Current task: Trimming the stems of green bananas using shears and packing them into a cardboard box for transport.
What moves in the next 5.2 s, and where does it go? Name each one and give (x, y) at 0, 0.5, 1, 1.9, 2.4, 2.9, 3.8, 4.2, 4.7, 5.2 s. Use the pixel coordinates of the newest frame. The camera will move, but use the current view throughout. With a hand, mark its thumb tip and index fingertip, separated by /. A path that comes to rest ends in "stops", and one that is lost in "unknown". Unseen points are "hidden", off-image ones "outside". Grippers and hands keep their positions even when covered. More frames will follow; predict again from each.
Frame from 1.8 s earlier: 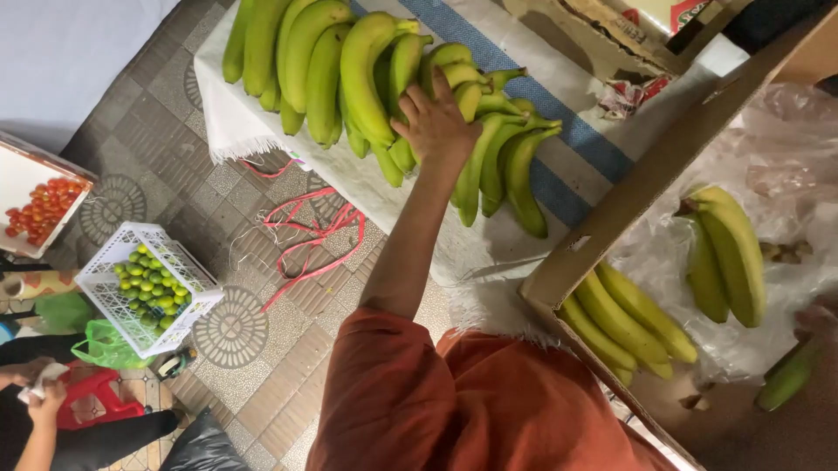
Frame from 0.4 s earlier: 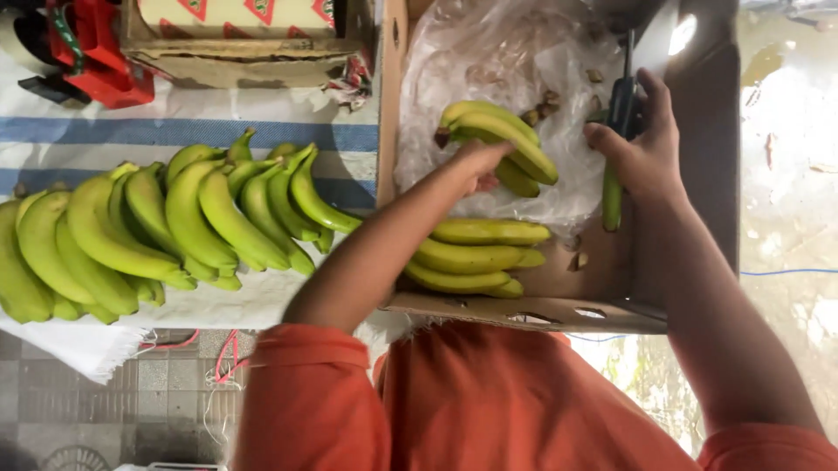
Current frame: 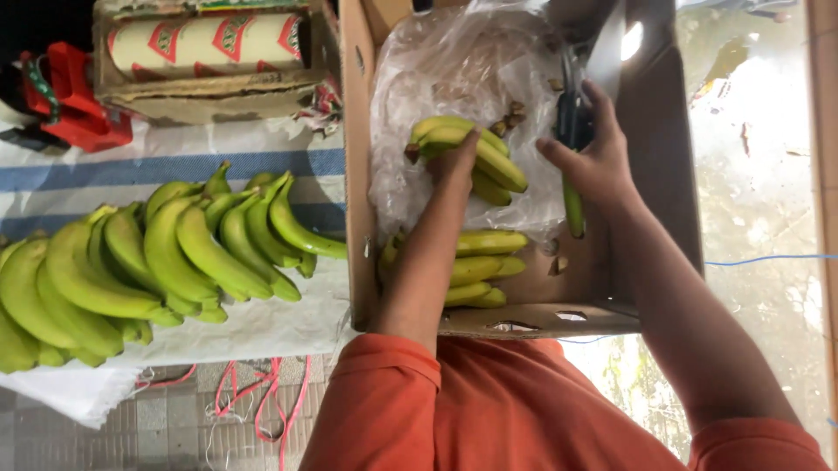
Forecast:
green and black pruning shears: (571, 137) (582, 127) (622, 108) (576, 155) (585, 132) (571, 157) (585, 127) (591, 108) (563, 127) (550, 147)
small bunch of green bananas: (474, 154) (503, 128) (500, 117) (522, 154) (529, 147) (527, 123) (496, 105) (479, 85) (492, 101) (496, 143)
left hand: (481, 127)/(442, 162) (529, 157)/(475, 103) (511, 162)/(484, 88) (536, 157)/(504, 87) (537, 132)/(505, 116) (520, 104)/(516, 103) (459, 72)/(508, 81) (489, 97)/(452, 56) (501, 108)/(467, 79) (502, 125)/(479, 124)
right hand: (542, 142)/(581, 81) (555, 127)/(598, 72) (659, 79)/(602, 89) (577, 107)/(534, 108) (587, 106)/(568, 120) (549, 117)/(539, 129) (606, 102)/(563, 112) (612, 132)/(557, 111) (556, 158)/(546, 128) (535, 158)/(534, 146)

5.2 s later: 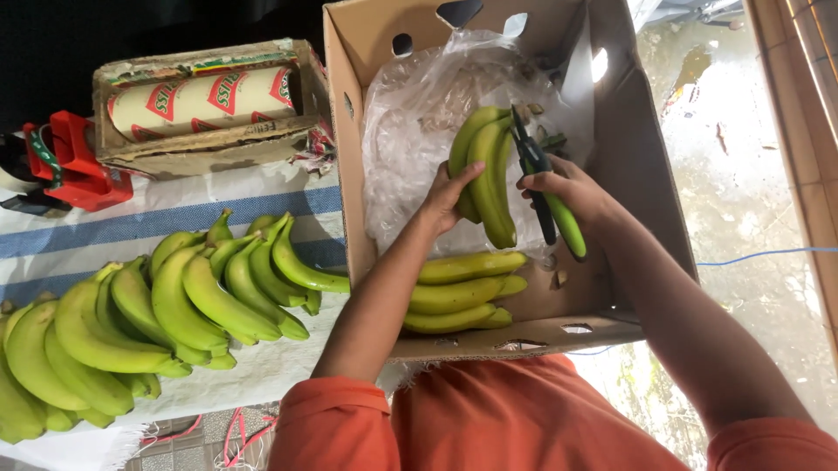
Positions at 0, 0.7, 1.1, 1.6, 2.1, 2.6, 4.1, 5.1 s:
green and black pruning shears: (538, 170) (507, 190) (508, 190) (554, 188) (536, 171) (527, 169) (533, 157) (528, 182)
small bunch of green bananas: (486, 170) (481, 189) (475, 191) (464, 175) (469, 165) (468, 152) (477, 143) (474, 153)
left hand: (490, 154)/(468, 152) (485, 181)/(445, 147) (490, 179)/(439, 126) (484, 161)/(449, 134) (480, 150)/(461, 133) (479, 149)/(469, 126) (484, 141)/(477, 124) (472, 135)/(465, 119)
right hand: (525, 181)/(522, 169) (497, 211)/(496, 172) (501, 216)/(493, 177) (563, 198)/(536, 206) (568, 178)/(519, 192) (549, 178)/(507, 184) (555, 159)/(522, 169) (518, 222)/(519, 157)

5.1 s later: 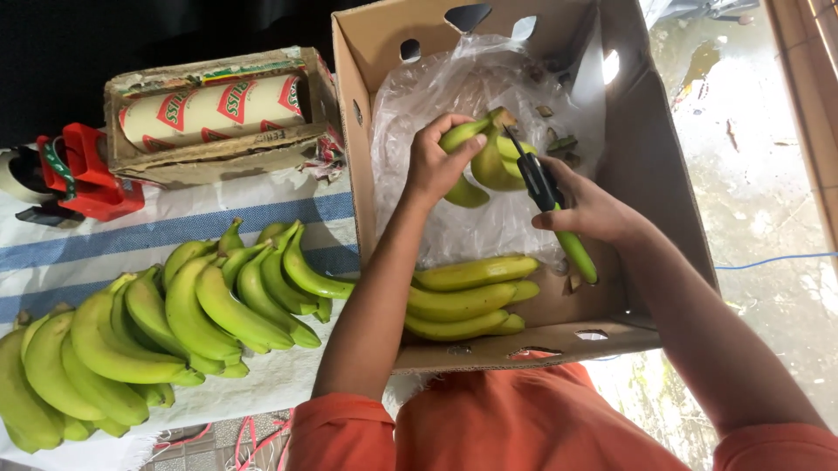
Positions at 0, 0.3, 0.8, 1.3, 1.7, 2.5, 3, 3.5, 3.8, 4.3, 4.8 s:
green and black pruning shears: (541, 186) (543, 183) (542, 184) (545, 178) (545, 182) (553, 163) (532, 185) (528, 184) (524, 186) (521, 186) (517, 184)
small bunch of green bananas: (486, 157) (488, 159) (486, 146) (492, 169) (492, 180) (480, 168) (479, 173) (474, 175) stops
left hand: (484, 139)/(477, 123) (495, 145)/(489, 127) (512, 175)/(474, 88) (507, 166)/(498, 123) (505, 172)/(499, 134) (493, 163)/(484, 126) (496, 166)/(475, 141) (482, 163)/(479, 142) (483, 163)/(480, 143) (485, 161)/(484, 142) (488, 166)/(485, 139)
right hand: (531, 226)/(531, 160) (529, 220)/(530, 148) (529, 224)/(528, 147) (542, 212)/(523, 166) (520, 207)/(520, 190) (549, 186)/(535, 173) (528, 198)/(517, 202) (554, 173)/(504, 200) (549, 180)/(496, 199) (545, 187)/(494, 202) (536, 187)/(486, 193)

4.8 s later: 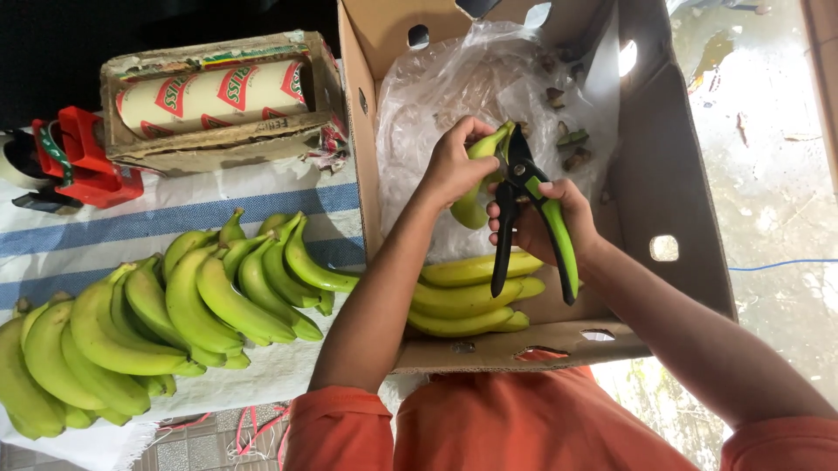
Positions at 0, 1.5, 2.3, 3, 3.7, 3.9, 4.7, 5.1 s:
green and black pruning shears: (525, 183) (531, 191) (563, 170) (587, 163) (584, 160) (579, 155) (598, 153) (601, 150)
small bunch of green bananas: (478, 175) (476, 168) (485, 181) (460, 211) (446, 208) (451, 205) (481, 176) (510, 145)
left hand: (494, 162)/(492, 134) (484, 155)/(481, 133) (489, 169)/(487, 145) (478, 211)/(461, 183) (411, 196)/(406, 198) (416, 185)/(414, 188) (473, 186)/(442, 143) (525, 156)/(495, 124)
right hand: (545, 187)/(492, 191) (547, 185)/(507, 204) (539, 195)/(551, 156) (566, 171)/(573, 158) (564, 170)/(578, 141) (560, 171)/(575, 140) (570, 157)/(576, 137) (585, 147)/(580, 144)

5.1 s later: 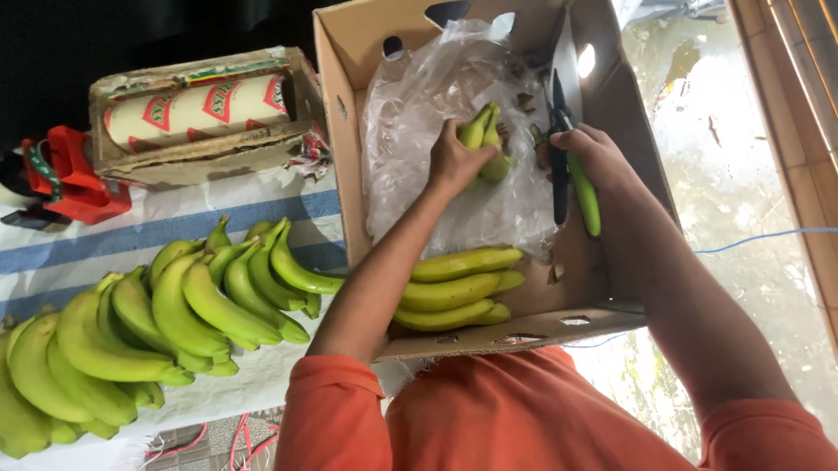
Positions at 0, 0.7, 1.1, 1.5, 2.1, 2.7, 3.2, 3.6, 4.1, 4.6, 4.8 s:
green and black pruning shears: (564, 141) (533, 162) (534, 165) (533, 162) (531, 166) (537, 168) (517, 176) (516, 194) (522, 185) (534, 181) (538, 177)
small bunch of green bananas: (483, 144) (454, 110) (460, 112) (454, 111) (456, 120) (463, 121) (458, 145) (448, 168) stops
pair of green bananas: hidden hidden hidden hidden hidden hidden hidden (396, 140) (289, 166) (93, 309) (127, 305)
left hand: (497, 153)/(469, 125) (471, 128)/(465, 82) (478, 129)/(474, 86) (481, 137)/(479, 89) (484, 147)/(483, 99) (469, 140)/(460, 93) (473, 146)/(461, 100) (417, 118)/(402, 87) (248, 121)/(280, 103) (135, 273)/(106, 281) (156, 281)/(121, 281)
right hand: (549, 139)/(546, 138) (527, 186)/(515, 175) (526, 183)/(515, 172) (531, 177)/(518, 178) (527, 173)/(520, 184) (529, 176)/(522, 180) (506, 186)/(506, 176) (504, 189)/(501, 189) (522, 205)/(509, 181) (526, 175)/(516, 173) (527, 169)/(517, 170)

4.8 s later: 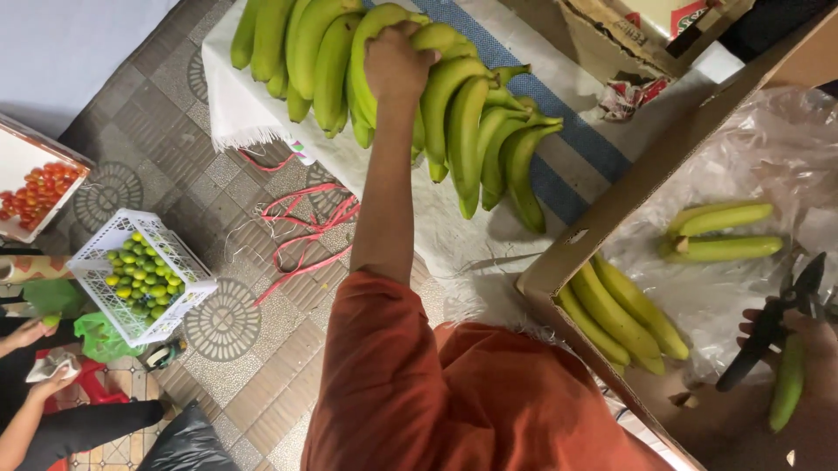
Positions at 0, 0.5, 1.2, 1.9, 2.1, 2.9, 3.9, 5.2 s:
green and black pruning shears: (782, 327) (793, 322) outside (818, 351) (791, 353) outside (836, 323) (835, 319)
small bunch of green bananas: (723, 232) (723, 232) (711, 234) (814, 280) (766, 284) (797, 237) (822, 232) (821, 258)
pair of green bananas: (426, 50) (419, 79) stops
left hand: (436, 53)/(419, 24) (512, 37)/(497, 5) (652, 244)/(666, 239) outside outside outside (799, 265)/outside (795, 280)/outside
right hand: (786, 312)/(767, 299) (783, 312)/(766, 303) outside outside/(787, 279) outside/(771, 274) outside (772, 323)/outside (777, 316)/outside

